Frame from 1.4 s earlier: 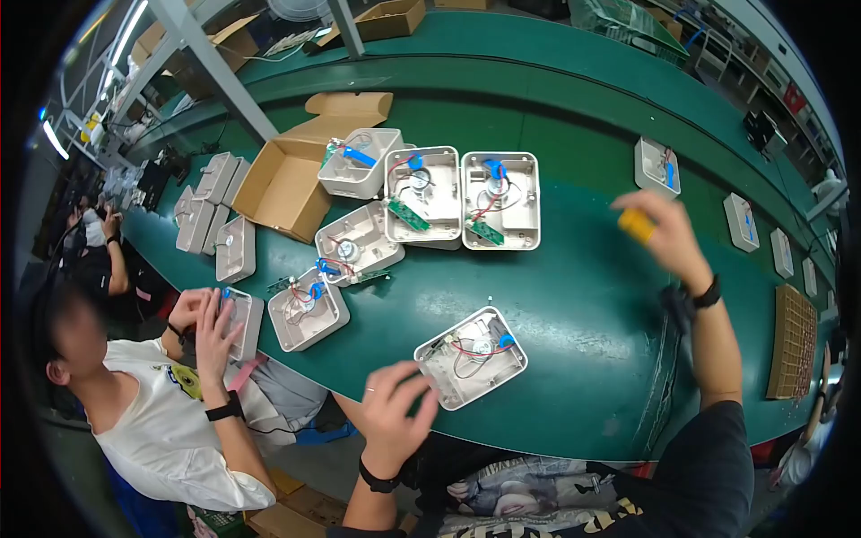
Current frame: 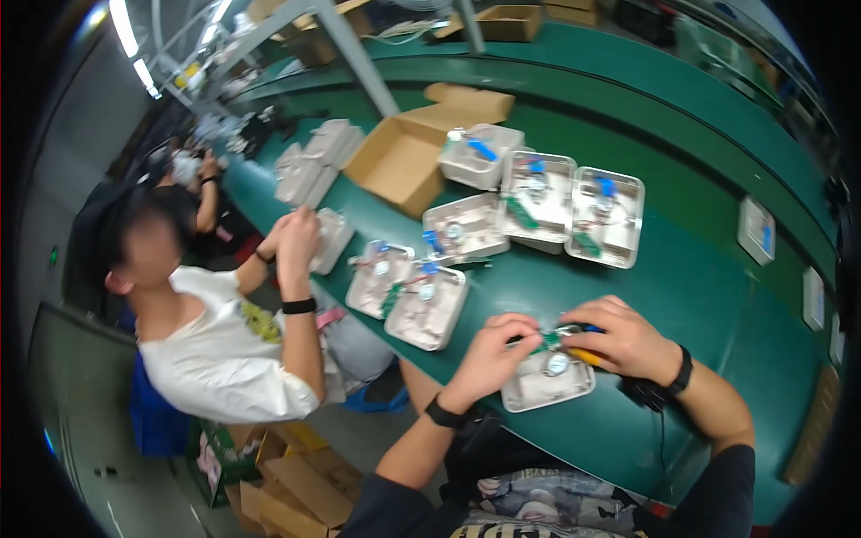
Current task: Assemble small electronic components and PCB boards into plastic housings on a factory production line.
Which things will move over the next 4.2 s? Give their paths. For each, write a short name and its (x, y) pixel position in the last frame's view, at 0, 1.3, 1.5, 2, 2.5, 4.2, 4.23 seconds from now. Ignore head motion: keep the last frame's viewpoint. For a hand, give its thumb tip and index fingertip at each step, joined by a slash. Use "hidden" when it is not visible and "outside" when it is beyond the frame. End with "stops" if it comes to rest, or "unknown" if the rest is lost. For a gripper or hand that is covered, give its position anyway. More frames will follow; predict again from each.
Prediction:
white plastic housing with wired electronics: (548, 370) (564, 407) (566, 409) (566, 409) (567, 412) (544, 382) (544, 382)
left hand: (535, 341)/(533, 340) (544, 385)/(539, 351) (547, 387)/(542, 359) (544, 389)/(542, 365) (543, 393)/(540, 382) (519, 377)/(514, 374) (519, 377)/(514, 374)
right hand: (573, 362)/(562, 348) (576, 380)/(570, 368) (581, 380)/(578, 369) (591, 383)/(583, 370) (582, 386)/(572, 373) (564, 388)/(556, 362) (561, 390)/(554, 366)

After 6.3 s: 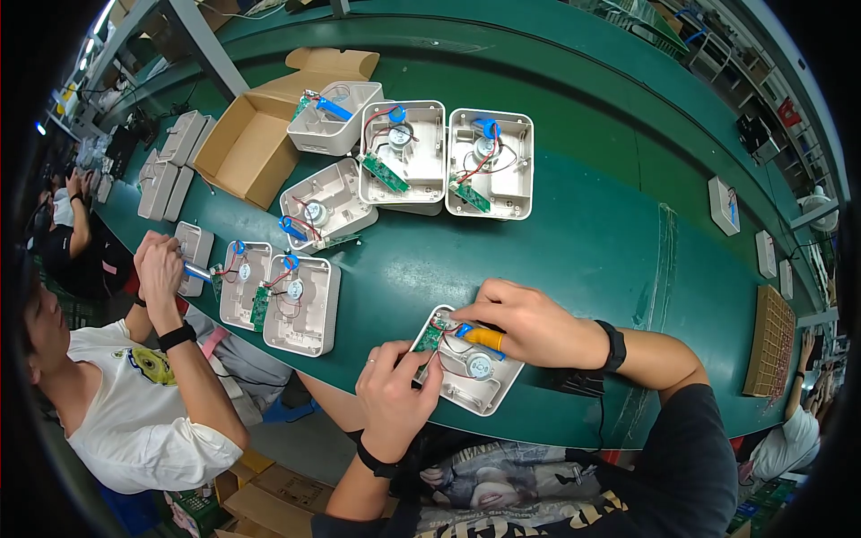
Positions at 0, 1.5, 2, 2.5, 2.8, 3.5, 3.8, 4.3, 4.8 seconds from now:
white plastic housing with wired electronics: (468, 360) (657, 154) (678, 165) stops
white plastic housing with wired electronics: (301, 304) (421, 340) (438, 347) (434, 347) (441, 357) (449, 363) (471, 363) (468, 370) (471, 372)
left hand: (432, 360)/(427, 356) (405, 403)/(417, 390) (380, 332)/(372, 315) (395, 331)/(392, 325) (414, 329)/(415, 325) (423, 370)/(402, 323) (443, 357)/(435, 309) (438, 359)/(426, 323) (439, 359)/(428, 335)
right hand: (478, 341)/(456, 318) (677, 166)/(676, 169) (505, 344)/(485, 316) (477, 305)/(460, 284) (468, 328)/(448, 317) (491, 329)/(482, 319) (500, 301)/(495, 292) (488, 333)/(481, 325) (483, 346)/(483, 335)

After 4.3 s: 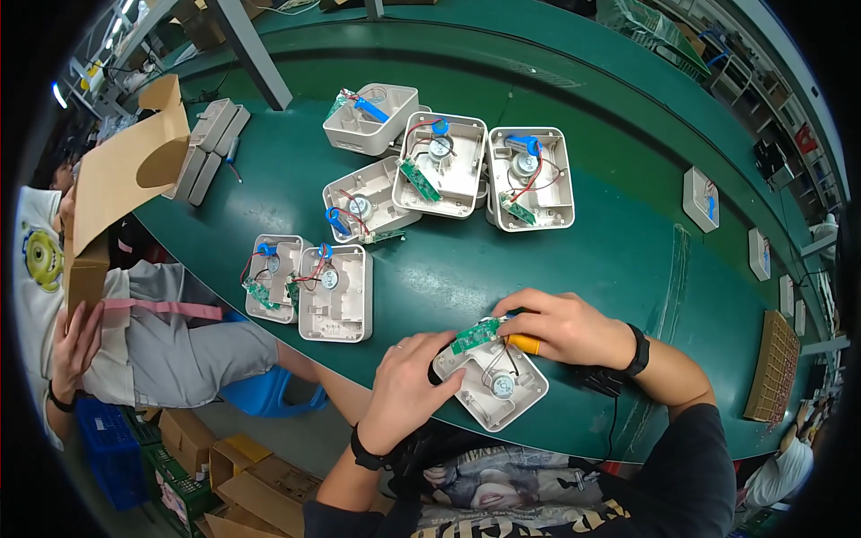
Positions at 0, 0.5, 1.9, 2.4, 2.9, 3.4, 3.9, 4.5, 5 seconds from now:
white plastic housing with wired electronics: (492, 379) (498, 370) (525, 355) (528, 357) (509, 360) (553, 344) (682, 182) (713, 188) (713, 188)
white plastic housing with wired electronics: (335, 292) (335, 292) (335, 292) (335, 292) (335, 292) (335, 292) (407, 326) (443, 350) (446, 353)
left hand: (462, 367)/(454, 331) (463, 367)/(455, 343) (458, 368)/(455, 360) (458, 367)/(455, 358) (462, 368)/(459, 360) (412, 353)/(398, 342) (417, 381)/(408, 373) (408, 321)/(400, 314) (421, 319)/(418, 320)
right hand: (514, 345)/(508, 336) (508, 357)/(509, 347) (522, 340)/(505, 308) (517, 363)/(506, 337) (513, 354)/(495, 334) (569, 355)/(559, 334) (702, 202)/(696, 206) (525, 333)/(518, 303) (515, 309)/(503, 283)

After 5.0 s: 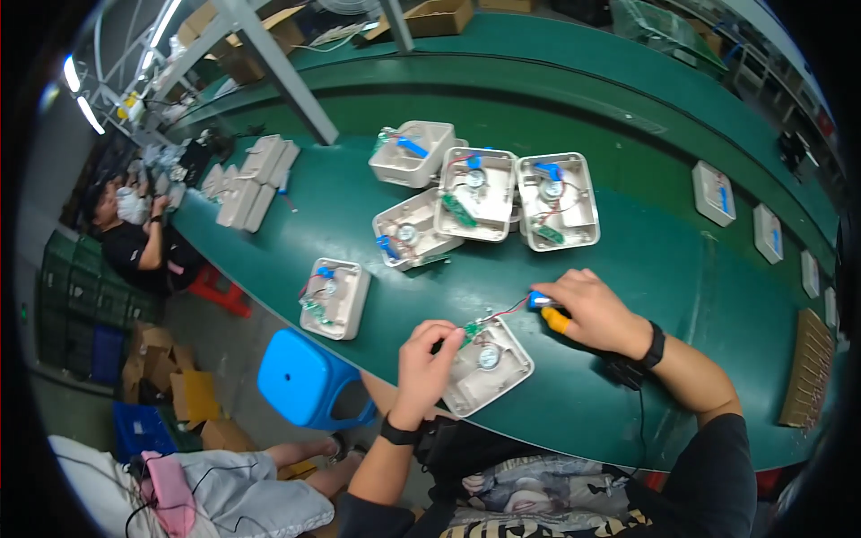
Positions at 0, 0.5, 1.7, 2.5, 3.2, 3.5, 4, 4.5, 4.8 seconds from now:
white plastic housing with wired electronics: (484, 366) (505, 377) (522, 391) (521, 395) (513, 379) (511, 377) (508, 378) (512, 378) (517, 380)
left hand: (460, 334)/(458, 335) (483, 344)/(468, 325) (495, 376)/(489, 353) (488, 374)/(487, 365) (481, 376)/(477, 370) (484, 375)/(477, 370) stops
right hand: (547, 323)/(536, 300) (518, 354)/(513, 342) (531, 365)/(522, 352) (535, 351)/(522, 342) (538, 366)/(524, 347) (531, 378)/(521, 355) (527, 382)/(519, 357) (521, 397)/(510, 373) (537, 397)/(530, 369)

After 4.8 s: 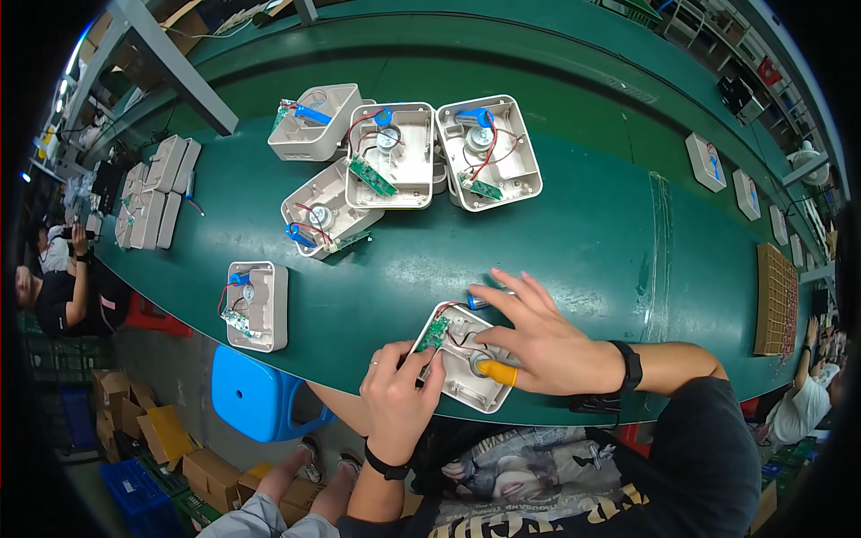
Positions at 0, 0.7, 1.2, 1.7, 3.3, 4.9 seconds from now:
white plastic housing with wired electronics: (468, 358) (464, 358) (471, 359) (470, 359) (468, 359) (659, 135)
white plastic housing with wired electronics: (256, 307) (256, 307) (256, 307) (256, 307) (256, 307) (439, 320)
left hand: (435, 357)/(428, 353) (434, 358)/(426, 354) (433, 358)/(426, 355) (434, 357)/(427, 353) (434, 358)/(429, 353) (406, 374)/(415, 353)
right hand: (494, 372)/(479, 343) (490, 378)/(476, 343) (506, 310)/(482, 292) (496, 334)/(472, 311) (485, 346)/(462, 333) (682, 137)/(682, 132)

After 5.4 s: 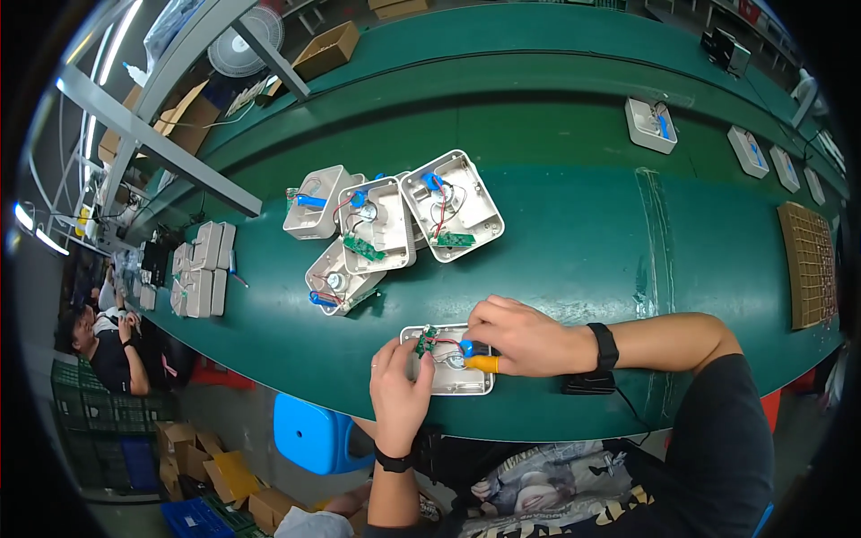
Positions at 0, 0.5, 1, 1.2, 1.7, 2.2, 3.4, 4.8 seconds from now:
white plastic housing with wired electronics: (448, 359) (453, 352) (453, 347) (454, 345) (454, 340) (490, 359) (498, 367) (478, 355)
left hand: (424, 358)/(413, 348) (418, 332)/(417, 320) (420, 322)/(419, 317) (412, 338)/(403, 329) (430, 347)/(415, 323) (466, 356)/(453, 326) (469, 359)/(471, 347) (451, 365)/(448, 357)
right hand: (474, 361)/(452, 335) (480, 326)/(464, 309) (449, 341)/(446, 326) (454, 337)/(454, 327) (452, 316)/(451, 305) (496, 329)/(485, 321) (506, 332)/(506, 329) (503, 357)/(487, 336)

